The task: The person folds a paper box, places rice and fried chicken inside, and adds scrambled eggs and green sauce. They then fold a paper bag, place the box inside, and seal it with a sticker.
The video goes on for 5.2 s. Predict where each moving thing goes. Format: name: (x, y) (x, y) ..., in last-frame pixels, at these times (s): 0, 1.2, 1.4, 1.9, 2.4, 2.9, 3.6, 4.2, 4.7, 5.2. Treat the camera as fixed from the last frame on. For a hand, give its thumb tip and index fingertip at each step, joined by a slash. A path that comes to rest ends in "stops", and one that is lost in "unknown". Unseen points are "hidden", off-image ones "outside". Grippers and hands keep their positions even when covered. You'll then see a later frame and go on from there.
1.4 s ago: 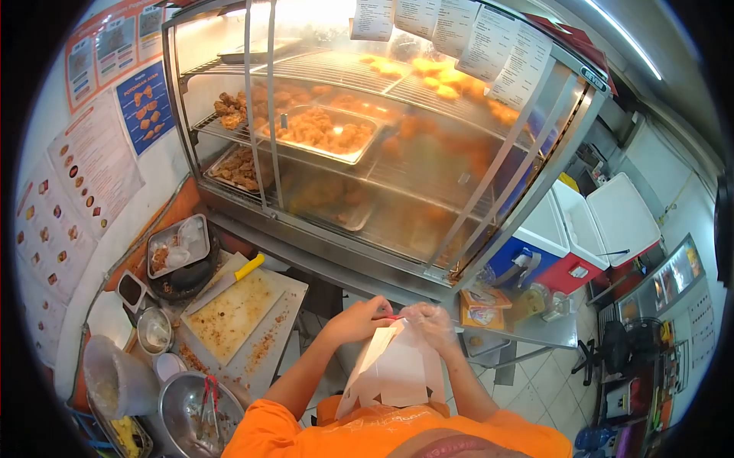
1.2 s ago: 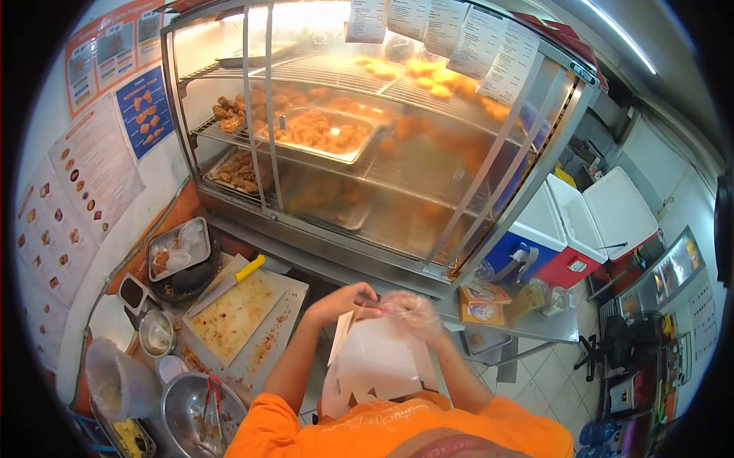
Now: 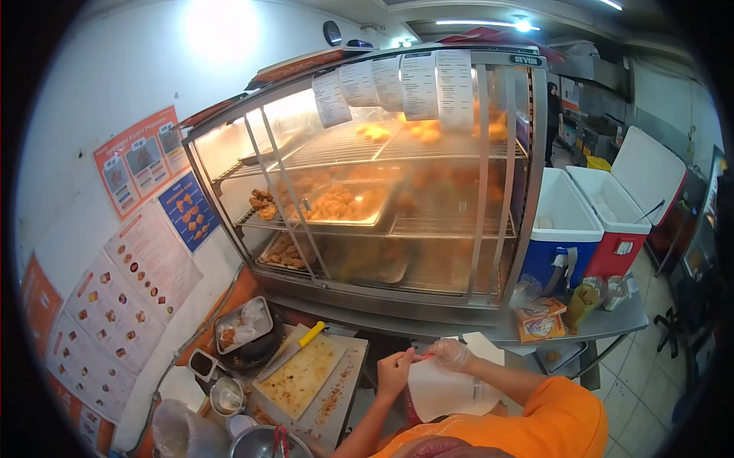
red and white paper meal box: (453, 384) (552, 325) (536, 332) (506, 350) (492, 350) (402, 412) (409, 369) (381, 364) (389, 378) (382, 398)
wrapped white rice ball: hidden hidden hidden (543, 233) (522, 321) (392, 423) (401, 373) (380, 377) (383, 392) (370, 418)
piece of fried chicken: hidden hidden hidden hidden hidden hidden hidden hidden (406, 361) (396, 383)
sliding glass warmer door: (396, 189) (396, 189) (396, 189) (396, 189) (396, 189) (395, 198) (349, 216) (349, 216) (349, 216) hidden
left hand: (417, 356)/(420, 360) (529, 310)/(525, 308) (507, 330)/(503, 333) (475, 358)/(467, 356) (455, 360)/(448, 355) (365, 426)/(371, 418) (376, 374)/(385, 370) (360, 378)/(358, 378) (377, 391)/(356, 387) (360, 420)/(342, 413)
right hand: (432, 365)/(426, 358) (565, 205)/(566, 209) (544, 218)/(543, 214) (548, 236)/(536, 229) (529, 337)/(510, 324) (479, 236)/(502, 216) (465, 164)/(472, 163) (470, 156)/(475, 154) (402, 369)/(407, 350) (459, 172)/(469, 167)

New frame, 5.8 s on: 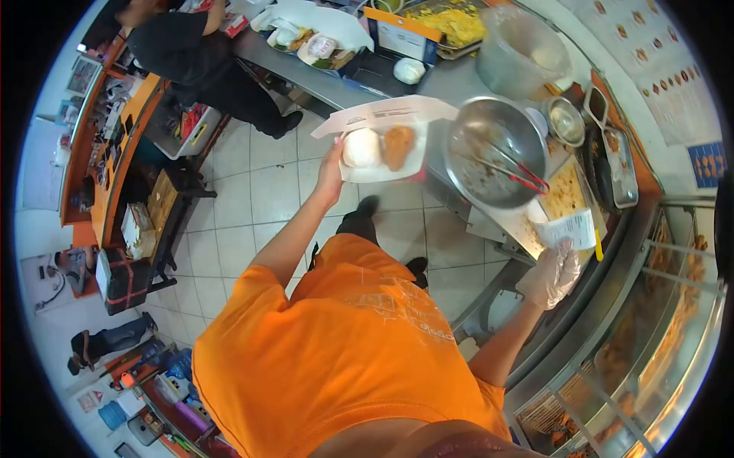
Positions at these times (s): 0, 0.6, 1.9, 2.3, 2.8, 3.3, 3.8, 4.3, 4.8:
red and white paper meal box: (382, 147) (370, 104) (398, 113) stops
wrapped white rice ball: (361, 148) (350, 101) (382, 105) stops
piece of fried chicken: (397, 147) (375, 105) (413, 115) stops
white printed order receipt: (568, 230) (408, 147) hidden hidden hidden hidden hidden hidden hidden
black sauce spoon: hidden hidden (514, 40) (521, 69) (510, 78) (512, 67) (515, 52) (518, 34) (520, 36)
left hand: (338, 138)/(355, 138) (335, 88)/(341, 97) (290, 73)/(284, 84) (295, 69)/(283, 86) (301, 69)/(287, 82) (298, 79)/(283, 89) (295, 69)/(277, 79) (261, 61)/(249, 66) (275, 63)/(264, 77)
right hand: (567, 242)/(555, 243) (402, 151)/(402, 155) (526, 48)/(532, 52) (524, 85)/(524, 86) (522, 78)/(522, 78) (514, 82)/(516, 86) (521, 49)/(517, 53) (528, 44)/(522, 45) (538, 86)/(540, 83)

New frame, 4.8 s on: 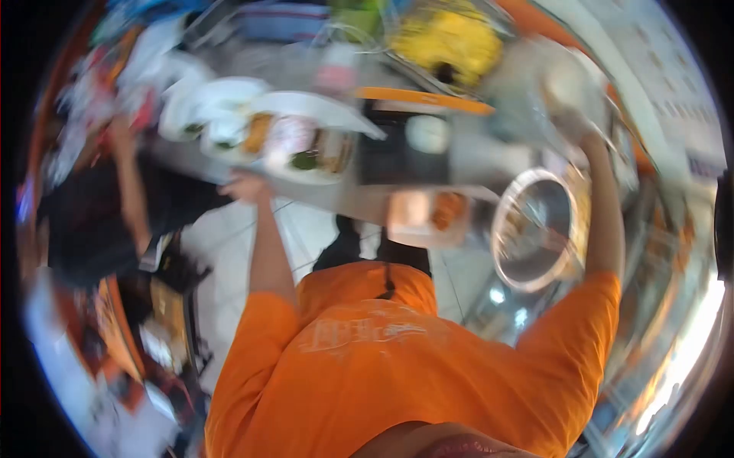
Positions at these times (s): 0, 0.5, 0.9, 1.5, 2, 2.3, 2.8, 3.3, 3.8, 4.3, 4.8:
black sauce spoon: (576, 112) (570, 102) (566, 95) (482, 232) (495, 210) (587, 107) hidden hidden hidden hidden hidden
small black egg scoop: (444, 73) (444, 73) (444, 73) (444, 73) (444, 73) (444, 73) (441, 68) (426, 56) (458, 43) (462, 44) (522, 149)
left hand: (229, 170)/(223, 188) (228, 173)/(221, 188) (227, 171)/(224, 186) (229, 170)/(225, 183) (220, 177)/(218, 185) (218, 169)/(208, 183) stops
right hand: (563, 127)/(564, 119) (547, 116)/(542, 109) (582, 119)/(574, 113) (494, 267)/(489, 245) (495, 246)/(504, 225) (586, 135)/(593, 110) (455, 83)/(441, 62) (422, 66)/(430, 42) (445, 48)/(454, 36) (462, 39)/(470, 42) (536, 143)/(511, 142)

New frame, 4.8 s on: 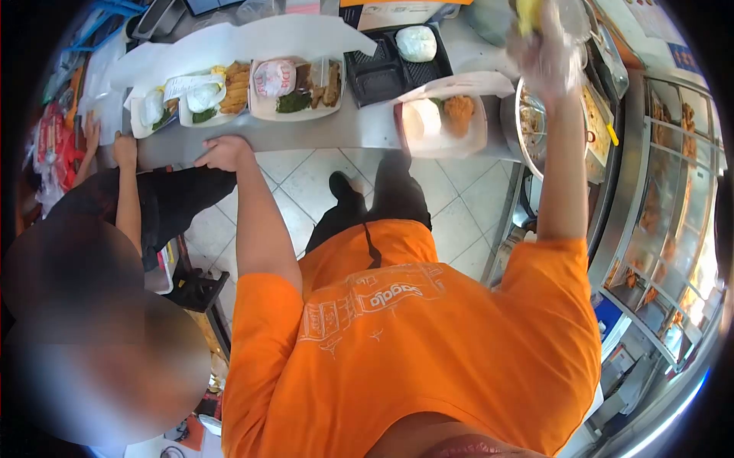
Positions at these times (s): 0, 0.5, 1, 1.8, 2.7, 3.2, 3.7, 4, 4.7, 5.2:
red and white paper meal box: (443, 121) (443, 121) (443, 121) (443, 121) (440, 133) (359, 127) (334, 98) (332, 77) stops
wrapped white rice ball: (421, 119) (421, 119) (421, 119) (421, 119) (427, 120) (340, 121) (312, 89) (307, 81) stops
piece of fried chicken: (459, 113) (459, 113) (459, 113) (459, 113) (460, 130) (382, 113) (366, 83) (356, 65) stops
white printed order receipt: hidden hidden hidden hidden (458, 164) (442, 163) (380, 137) (379, 128) stops
small black egg scoop: (528, 21) (460, 128) outside hidden hidden hidden hidden hidden outside outside
portion of scrambled egg: (528, 11) (442, 139) (444, 138) (444, 138) (445, 137) (365, 134) (345, 94) stops
blue and white filled meal box: (295, 88) (295, 88) (283, 87) (230, 94) stops
left hand: (206, 141)/(196, 163) (273, 110)/(294, 119) (262, 114)/(277, 109) (265, 124)/(276, 129) (412, 127)/(402, 137) (314, 134)/(319, 146) (288, 102)/(294, 114) (284, 107)/(289, 117) unknown
right hand: (540, 11)/(515, 15) (448, 150)/(474, 121) (510, 1)/outside (482, 167)/(476, 169) (467, 174)/(461, 180) (453, 176)/(447, 182) (392, 138)/(394, 147) (408, 119)/(410, 130) (414, 102)/(415, 112) (437, 218)/(440, 220)

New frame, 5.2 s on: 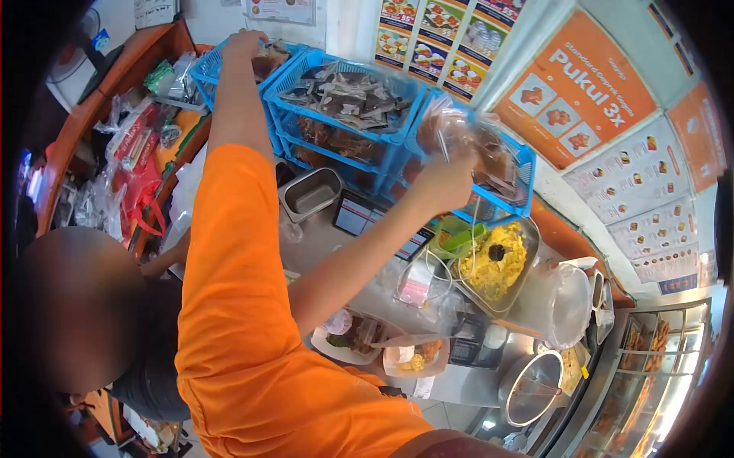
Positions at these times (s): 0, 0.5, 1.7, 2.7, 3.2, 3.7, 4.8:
left hand: (253, 47)/(262, 41) (255, 38)/(256, 35) outside unknown
right hand: (430, 431)/(430, 432) (434, 433)/(436, 434) outside outside unknown

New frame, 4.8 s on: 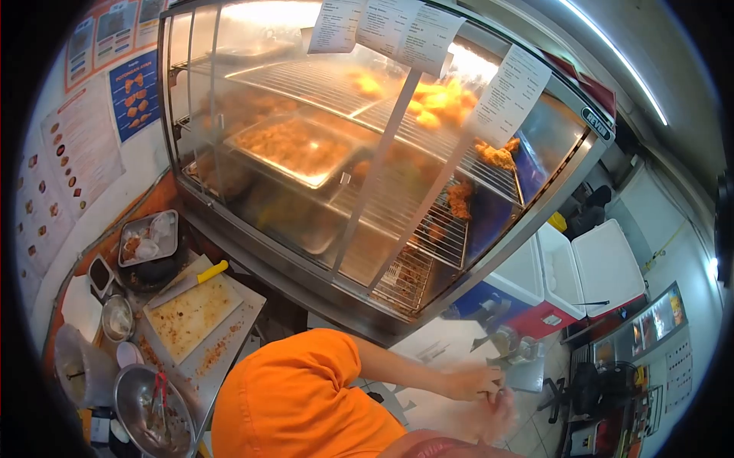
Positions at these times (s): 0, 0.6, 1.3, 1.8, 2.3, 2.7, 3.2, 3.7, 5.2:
red and white paper meal box: (442, 372) (435, 382) (462, 410) (467, 403) (477, 357) (456, 372) (414, 414) (458, 409) (428, 370)
left hand: (484, 397)/(486, 398) (477, 397)/(484, 394) (496, 383)/(491, 384) (491, 369)/(487, 362) (472, 339)/(472, 322) (433, 405)/(449, 369) (407, 378)/(411, 380) (462, 374)/(463, 372) (401, 352)/(397, 354)
right hand: (505, 396)/(503, 392) (477, 396)/(474, 397) (511, 385)/(503, 386) (507, 365)/(500, 367) (493, 375)/(501, 362) (457, 365)/(458, 356) (416, 396)/(412, 387) (476, 377)/(481, 372) (545, 269)/(547, 263)

